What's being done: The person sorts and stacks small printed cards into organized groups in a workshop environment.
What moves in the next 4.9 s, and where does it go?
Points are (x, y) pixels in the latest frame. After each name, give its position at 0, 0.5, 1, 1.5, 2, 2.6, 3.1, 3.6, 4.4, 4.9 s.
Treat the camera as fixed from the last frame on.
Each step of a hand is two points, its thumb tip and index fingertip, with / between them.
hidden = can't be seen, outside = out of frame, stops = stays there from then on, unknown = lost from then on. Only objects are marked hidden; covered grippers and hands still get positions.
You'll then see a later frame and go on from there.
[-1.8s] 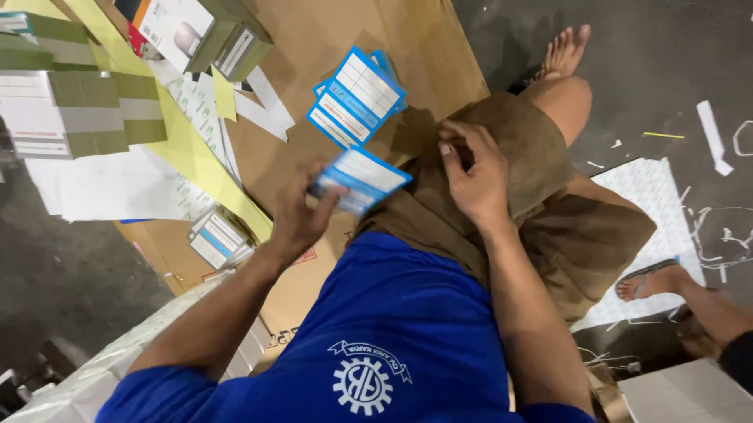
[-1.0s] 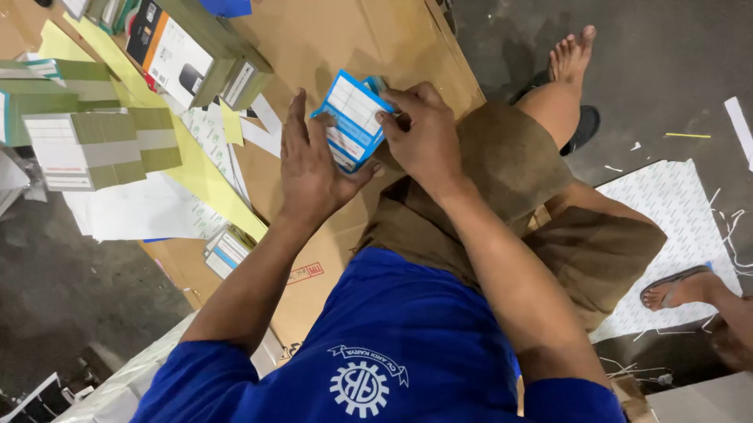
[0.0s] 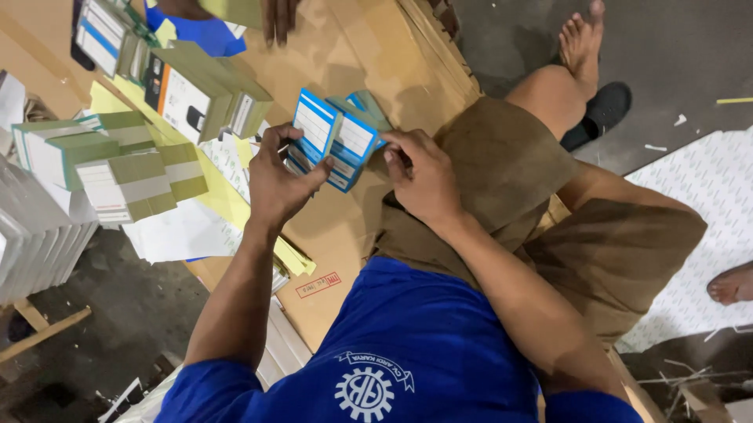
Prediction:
thin bunch of blue-and-white cards: (315, 127) (294, 162) (301, 196) (317, 182) (354, 153) (406, 171) (261, 196) (219, 195) (206, 241) (170, 255)
left hand: (328, 162)/(294, 137) (272, 187)/(319, 147) (340, 227)/(301, 172) (313, 181)/(300, 157) (322, 150)/(330, 127) (355, 177)/(363, 181) (272, 202)/(286, 186) (225, 218)/(227, 210) (201, 258)/(204, 258) (236, 217)/(224, 215)
right hand: (388, 154)/(384, 134) (352, 186)/(348, 152) (353, 187)/(350, 144) (357, 178)/(359, 138) (399, 166)/(407, 128) (460, 184)/(456, 178) (302, 182)/(291, 150) (234, 208)/(222, 172) (250, 202)/(247, 167) (325, 124)/(325, 94)

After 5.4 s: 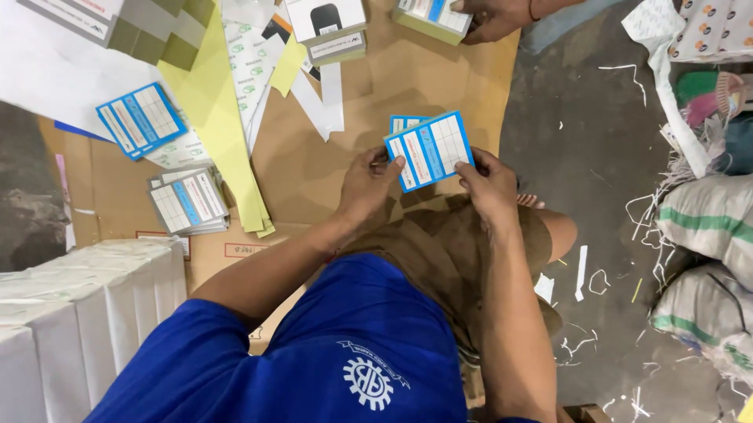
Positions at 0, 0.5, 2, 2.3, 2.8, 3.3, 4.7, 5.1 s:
thick stack of blue-and-white cards: (429, 152) (406, 163) (412, 157) (414, 156) (420, 149) (334, 181) (337, 179) (340, 178)
thin bunch of blue-and-white cards: hidden hidden (399, 118) (399, 118) (399, 118) (399, 118) (426, 155) (422, 144)
left hand: (401, 159)/(391, 149) (371, 162)/(368, 147) (380, 155)/(378, 140) (383, 151)/(384, 140) (386, 147)/(385, 132) (304, 174)/(308, 157) (311, 169)/(308, 158) (315, 175)/(313, 163)
right hand: (459, 164)/(462, 149) (436, 184)/(447, 165) (440, 182)/(450, 163) (441, 181)/(451, 161) (449, 175)/(459, 155) (368, 207)/(379, 185) (450, 153)/(468, 141) (445, 142)/(463, 131)

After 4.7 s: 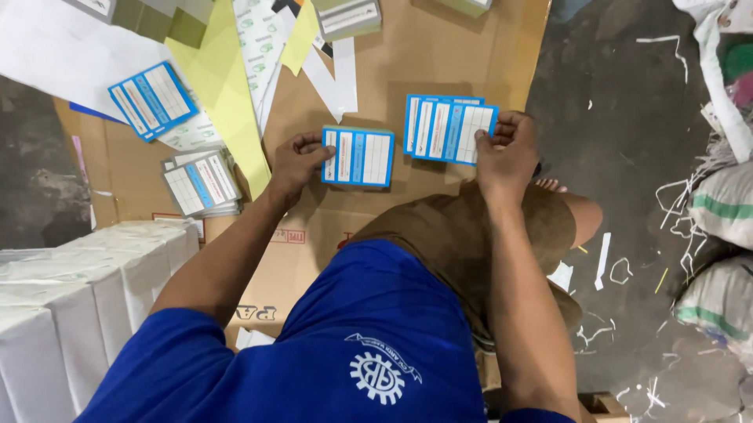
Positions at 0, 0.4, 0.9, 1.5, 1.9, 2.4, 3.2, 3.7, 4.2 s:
thin bunch of blue-and-white cards: (455, 132) (451, 119) (454, 117) (463, 125) (455, 123) (438, 116) (455, 128) (451, 132) (436, 129)
left hand: (330, 147)/(327, 135) (334, 153)/(332, 141) (337, 149)/(332, 140) (437, 143)/(437, 124) (446, 135)/(448, 118) (430, 122)/(432, 114) (470, 125)/(452, 126) (463, 139)/(459, 125) (459, 138)/(453, 119)
right hand: (481, 129)/(502, 116) (476, 117)/(497, 104) (477, 115)/(496, 102) (488, 156)/(503, 139) (480, 174)/(496, 143) (465, 182)/(484, 146) (466, 209)/(483, 169) (462, 210)/(479, 168) (477, 199)/(514, 166)

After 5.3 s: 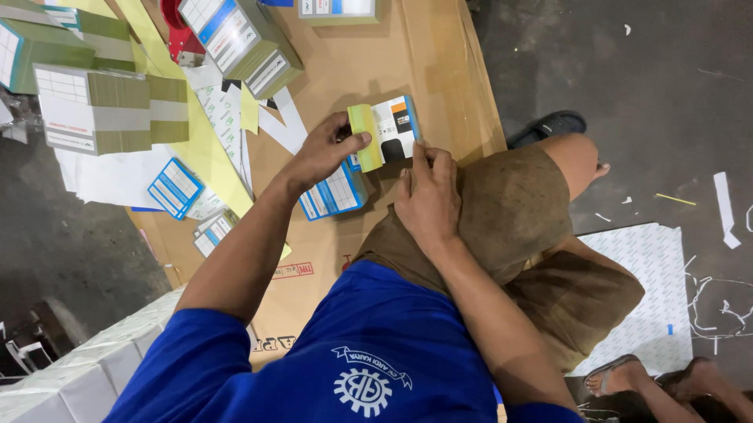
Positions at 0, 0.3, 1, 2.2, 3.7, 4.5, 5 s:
thin bunch of blue-and-white cards: (365, 137) (364, 137) (372, 140) (299, 155) (312, 154) (317, 164) (329, 184)
left hand: (367, 136)/(364, 121) (368, 135)/(364, 124) (366, 133)/(362, 136) (292, 166)/(298, 163) (184, 219)/(144, 184) (300, 186)/(305, 174) (327, 199)/(331, 192)
right hand: (404, 174)/(415, 143) (390, 164)/(394, 149) (378, 171)/(380, 156) (355, 148)/(354, 139) (374, 156)/(373, 146) (382, 164)/(383, 152) (377, 183)/(380, 154)

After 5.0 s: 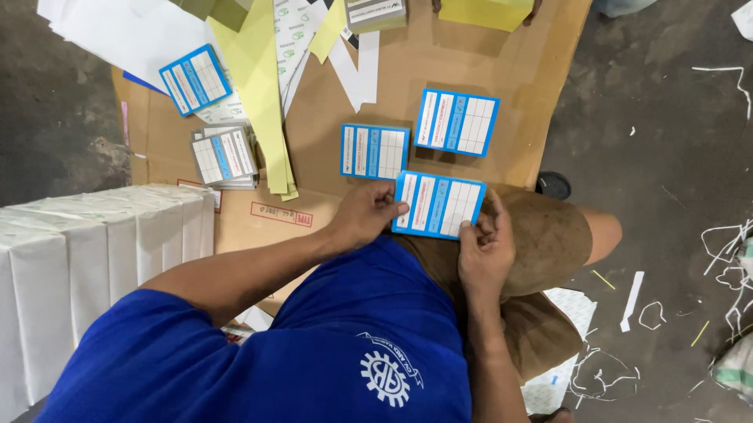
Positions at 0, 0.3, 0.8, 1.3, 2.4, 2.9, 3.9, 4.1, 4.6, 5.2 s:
thick stack of blue-and-white cards: (374, 152) (374, 152) (374, 152) (374, 152) (374, 152) (374, 152) (380, 158) (385, 160) (383, 175) (472, 218)
thin bunch of blue-and-white cards: (439, 207) (437, 211) (441, 208) (431, 182) (174, 82) (180, 80) (192, 67) stops
left hand: (406, 206)/(409, 199) (406, 209)/(411, 202) (409, 207)/(412, 198) (395, 181)/(401, 174) (139, 55)/(152, 39) (153, 57)/(160, 40) (363, 150)/(355, 152) (370, 158)/(360, 153) (367, 170)/(362, 159) (453, 214)/(451, 182)
right hand: (467, 221)/(484, 197) (464, 226)/(484, 193) (464, 224)/(487, 193) (469, 220)/(497, 190) (478, 220)/(493, 194) (477, 217)/(493, 192) (399, 182)/(423, 161) (395, 183)/(406, 164) (397, 192)/(404, 170) (480, 221)/(486, 191)

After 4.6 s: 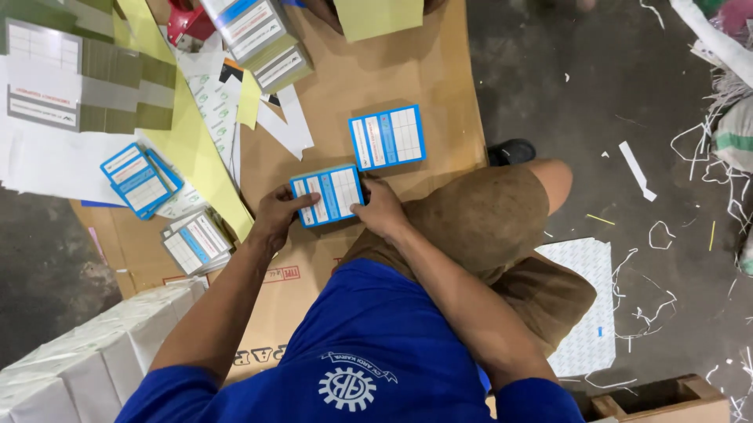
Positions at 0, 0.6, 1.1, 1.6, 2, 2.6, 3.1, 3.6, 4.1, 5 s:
thick stack of blue-and-white cards: (327, 196) (406, 201) (514, 218) (555, 227) (556, 228) (549, 228) (546, 227) (543, 226) (534, 222) (528, 225)
left hand: (315, 198)/(311, 191) (389, 205)/(381, 178) (501, 212)/(488, 186) (533, 220)/(533, 208) (541, 224)/(538, 213) (547, 225)/(530, 209) (556, 229)/(528, 208) (559, 226)/(529, 203) (541, 226)/(527, 200) (524, 221)/(517, 208)
right hand: (352, 207)/(352, 185) (424, 202)/(421, 174) (532, 197)/(513, 191) (574, 206)/(538, 193) (572, 205)/(537, 193) (574, 203)/(533, 189) (573, 203)/(534, 188) (570, 204)/(532, 188) (560, 203)/(526, 190) (574, 211)/(532, 193)

